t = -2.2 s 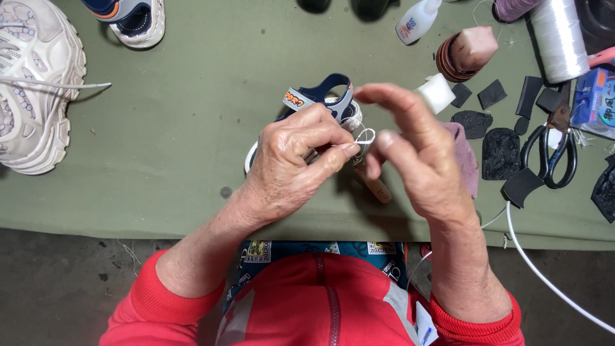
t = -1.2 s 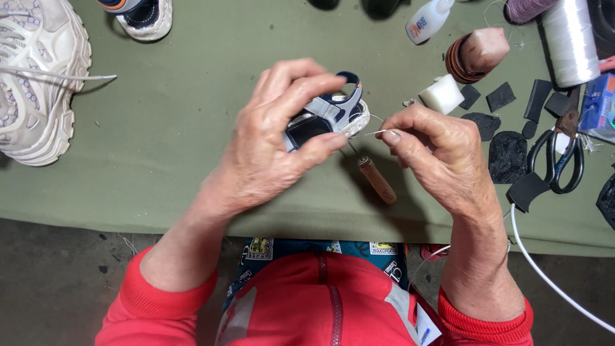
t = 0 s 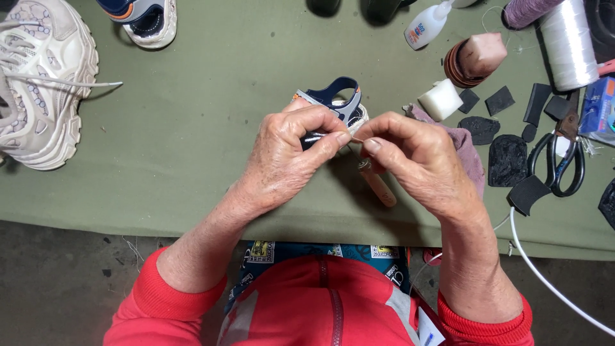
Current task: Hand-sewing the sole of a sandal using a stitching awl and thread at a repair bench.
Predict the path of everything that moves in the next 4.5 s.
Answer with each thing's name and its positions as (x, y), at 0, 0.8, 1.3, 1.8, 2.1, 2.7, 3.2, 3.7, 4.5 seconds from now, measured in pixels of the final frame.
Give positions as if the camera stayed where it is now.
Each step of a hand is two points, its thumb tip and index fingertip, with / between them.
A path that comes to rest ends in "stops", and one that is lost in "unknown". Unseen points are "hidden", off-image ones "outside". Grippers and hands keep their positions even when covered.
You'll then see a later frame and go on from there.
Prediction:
wooden-handled stitching awl: (375, 180) (375, 180) (375, 180) (375, 180) (375, 180) (375, 180) (375, 180) (375, 180) (363, 166)
white stitching thread: (357, 139) (358, 136) (346, 126) (345, 128) (345, 129) (344, 129) (343, 128) (337, 113) (337, 113)
left hand: (345, 134)/(342, 143) (352, 141)/(341, 148) (336, 122)/(314, 141) (357, 147)/(333, 96) (342, 135)/(335, 144) (321, 125)/(321, 141) (326, 131)/(331, 132) (327, 130)/(322, 144) (324, 146)/(324, 134)
right hand: (367, 142)/(356, 141) (372, 132)/(374, 136) (359, 130)/(363, 134) (358, 127)/(363, 130) (357, 128)/(363, 132) (355, 124)/(356, 123) (347, 125)/(352, 122) (364, 152)/(385, 138) (354, 175)/(370, 175)

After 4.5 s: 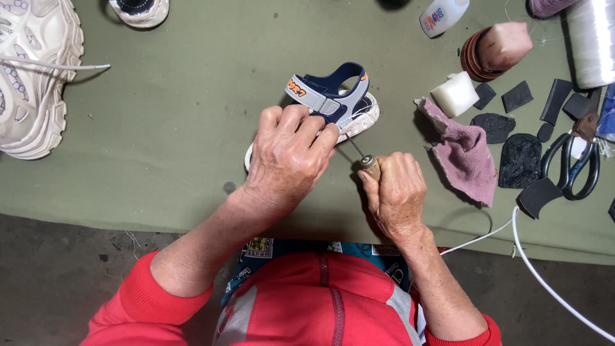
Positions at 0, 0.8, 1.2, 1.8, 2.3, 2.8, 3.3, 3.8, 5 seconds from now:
navy and grey child's sandal: (322, 113) (315, 112) (314, 111) (307, 112) (304, 113) (311, 114) (313, 113) (308, 122) (313, 125)
wooden-handled stitching awl: (371, 166) (366, 167) (366, 165) (360, 168) (358, 169) (361, 172) (362, 173) (348, 188) (348, 188)
white stitching thread: (358, 117) (358, 117) (358, 117) (358, 117) (358, 117) (358, 117) (358, 117) (358, 117) (340, 141)
left hand: (329, 142)/(330, 130) (329, 130)/(330, 131) (328, 130)/(330, 131) (320, 131)/(324, 132) (322, 134)/(325, 133) (320, 131)/(326, 130) (326, 130)/(331, 136) (332, 142)/(329, 144) (329, 141)/(330, 150)
right hand: (359, 173)/(376, 173) (360, 173)/(370, 175) (356, 170)/(370, 171) (353, 172)/(364, 178) (351, 175)/(363, 180) (355, 177)/(361, 180) (355, 180)/(361, 179) (381, 153)/(388, 134) (350, 151)/(357, 146)

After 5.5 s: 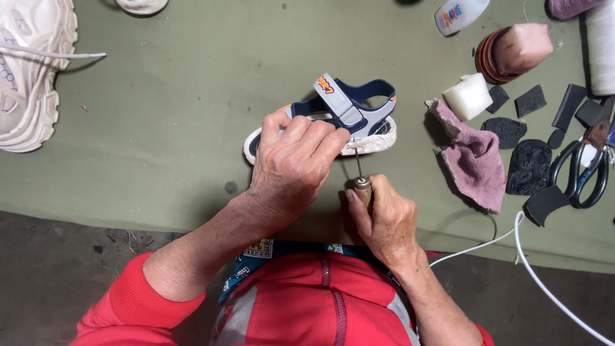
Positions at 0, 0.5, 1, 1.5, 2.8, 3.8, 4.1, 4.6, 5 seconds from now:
navy and grey child's sandal: (327, 123) (331, 114) (329, 110) (328, 110) (332, 122) (315, 120) (314, 124) (309, 132) (309, 139)
wooden-handled stitching awl: (362, 188) (365, 182) (364, 177) (363, 179) (377, 193) (346, 188) (333, 208) stops
white stitching thread: (365, 140) (365, 140) (365, 140) (365, 140) (365, 140) (365, 140) (365, 140) (340, 155) (348, 163)
left hand: (330, 131)/(339, 140) (319, 119)/(342, 133) (323, 118)/(340, 133) (333, 122)/(346, 140) (350, 154)/(356, 156) (334, 150)/(336, 151) (328, 156)/(337, 153) (319, 151)/(326, 154) (323, 158)/(325, 163)
right hand: (349, 192)/(364, 194) (361, 188)/(362, 189) (364, 184)/(362, 186) (368, 188)/(355, 191) (371, 191)/(376, 181) (363, 192)/(371, 173) (380, 156)/(376, 140) (357, 153)/(357, 146) (350, 163)/(351, 158)

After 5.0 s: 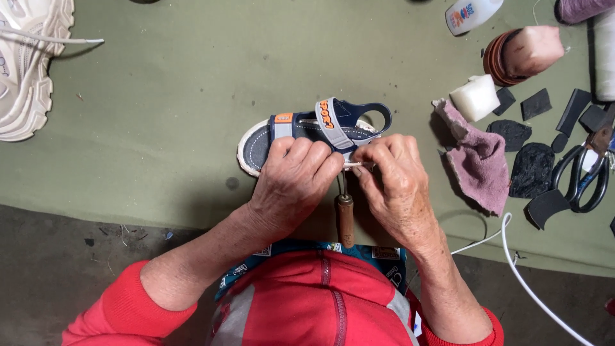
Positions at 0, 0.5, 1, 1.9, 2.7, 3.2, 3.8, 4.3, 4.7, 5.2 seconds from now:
navy and grey child's sandal: (315, 137) (316, 139) (314, 136) (315, 137) (316, 137) (320, 130) (327, 139) (328, 138) (340, 139) (362, 135)
wooden-handled stitching awl: (345, 213) (345, 213) (345, 213) (345, 213) (345, 213) (358, 205) (356, 235) (359, 215) (360, 208) (378, 199)
left hand: (329, 157)/(330, 163) (329, 150)/(328, 163) (326, 148)/(327, 164) (335, 151)/(334, 160) (334, 154)/(332, 163) (335, 144)/(335, 151) (331, 159)/(339, 165) (332, 152)/(333, 164) (341, 163)/(351, 164) (365, 161)/(373, 169)
right hand: (356, 163)/(357, 159) (352, 166)/(352, 161) (351, 165)/(351, 162) (352, 163)/(352, 159) (352, 163)/(353, 158) (341, 208)/(360, 199) (350, 232)/(342, 233) (351, 218)/(367, 229) (353, 215)/(356, 211) (368, 199)/(373, 194)

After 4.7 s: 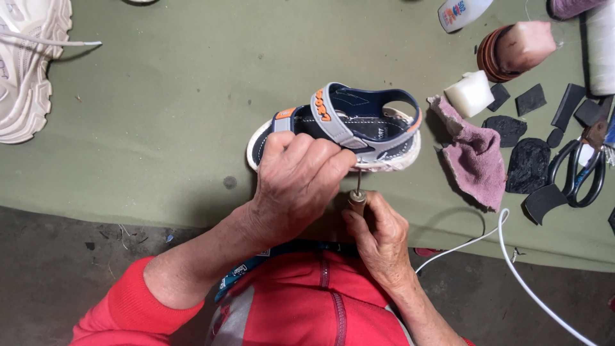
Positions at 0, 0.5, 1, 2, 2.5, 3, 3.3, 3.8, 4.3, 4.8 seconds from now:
navy and grey child's sandal: (336, 133) (357, 126) (347, 115) (331, 122) (316, 127) (318, 127) (325, 126) (317, 127) (318, 125) (323, 128)
wooden-handled stitching awl: (357, 201) (374, 188) (371, 186) (352, 211) (352, 211) (346, 189) (346, 191) (343, 192) (346, 220) (358, 197)
white stitching thread: (370, 162) (370, 162) (370, 162) (372, 159) (354, 158) (356, 152) stops
left hand: (337, 156)/(347, 157) (359, 151)/(368, 160) (355, 143)/(365, 150) (347, 144)/(347, 155) (332, 141)/(335, 153) (318, 146)/(329, 147) (326, 148)/(338, 150) (321, 148)/(335, 153) (326, 144)/(334, 147) (321, 134)/(320, 162)
right hand: (351, 211)/(354, 206) (366, 194)/(371, 189) (361, 191)/(368, 178) (376, 155)/(382, 146) (360, 157)/(360, 146) (332, 196)/(343, 186) (338, 196)/(344, 188) (331, 199)/(344, 189) (339, 207)/(336, 210) (351, 201)/(365, 204)

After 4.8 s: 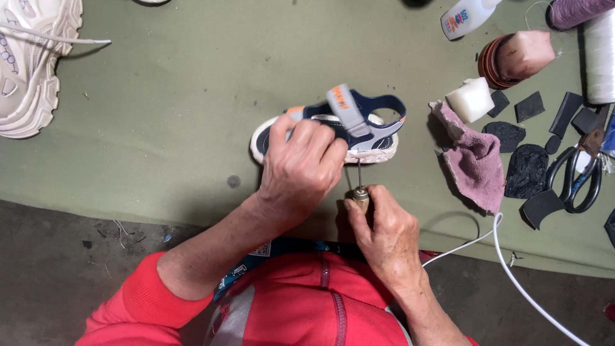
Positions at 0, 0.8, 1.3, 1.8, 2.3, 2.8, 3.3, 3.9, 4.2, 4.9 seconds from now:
navy and grey child's sandal: (329, 130) (341, 138) (345, 134) (346, 135) (346, 133) (347, 139) (358, 139) (367, 129) (369, 130) (364, 127)
wooden-handled stitching awl: (361, 198) (370, 206) (375, 207) (376, 228) (375, 233) (409, 214) (404, 183) (411, 171) (408, 163) (458, 176)
white stitching thread: (367, 151) (367, 151) (367, 151) (377, 162) (379, 167) (375, 169) (375, 169) hidden hidden (391, 151)
left hand: (327, 135)/(325, 163) (351, 146)/(348, 150) (358, 145)/(352, 146) (354, 146)/(353, 149) (355, 146)/(352, 148) (354, 155)/(346, 159) (365, 154)/(354, 159) (366, 132)/(357, 140) (365, 133)/(357, 140) (363, 126)/(351, 135)
right hand: (353, 202)/(367, 206) (357, 207)/(375, 213) (361, 207)/(377, 213) (369, 213)/(366, 221) (361, 230)/(360, 237) (373, 199)/(384, 186) (369, 170)/(387, 166) (375, 154)/(392, 142) (376, 146)/(381, 150) (400, 155)/(400, 156)

